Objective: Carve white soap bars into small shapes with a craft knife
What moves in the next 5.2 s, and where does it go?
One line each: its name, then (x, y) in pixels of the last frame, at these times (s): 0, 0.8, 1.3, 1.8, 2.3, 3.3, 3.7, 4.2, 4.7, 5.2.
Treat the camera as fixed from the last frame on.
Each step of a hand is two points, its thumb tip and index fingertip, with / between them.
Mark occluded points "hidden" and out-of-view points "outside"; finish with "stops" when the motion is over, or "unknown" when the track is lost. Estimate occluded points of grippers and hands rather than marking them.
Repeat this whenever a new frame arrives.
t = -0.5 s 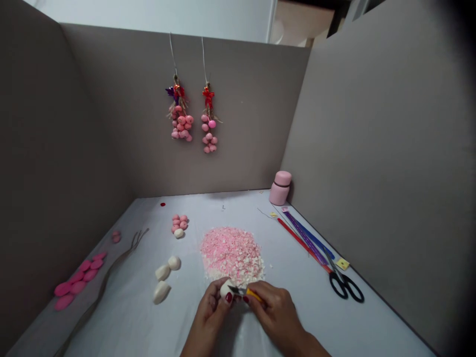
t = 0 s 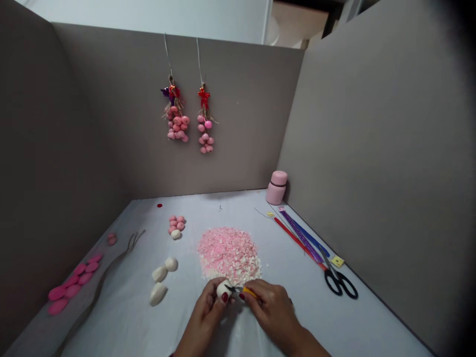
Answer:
yellow-handled craft knife: (244, 291) (244, 291) (243, 296) (248, 284) (246, 290) (240, 290) (246, 278) (251, 276) (242, 290) (248, 279)
left hand: (228, 293)/(232, 285) (229, 294)/(234, 284) (231, 296)/(232, 284) (215, 291)/(222, 285) (220, 290)/(224, 289) (229, 292)/(228, 280) (228, 292)/(228, 281) (223, 286)/(222, 277) (230, 292)/(226, 279) (231, 294)/(228, 281)
right hand: (245, 287)/(246, 298) (244, 288)/(243, 299) (240, 295)/(240, 308) (245, 284)/(247, 300) (242, 292)/(243, 304) (237, 290)/(239, 298) (244, 278)/(246, 292) (248, 274)/(249, 287) (240, 291)/(244, 302) (246, 280)/(248, 291)

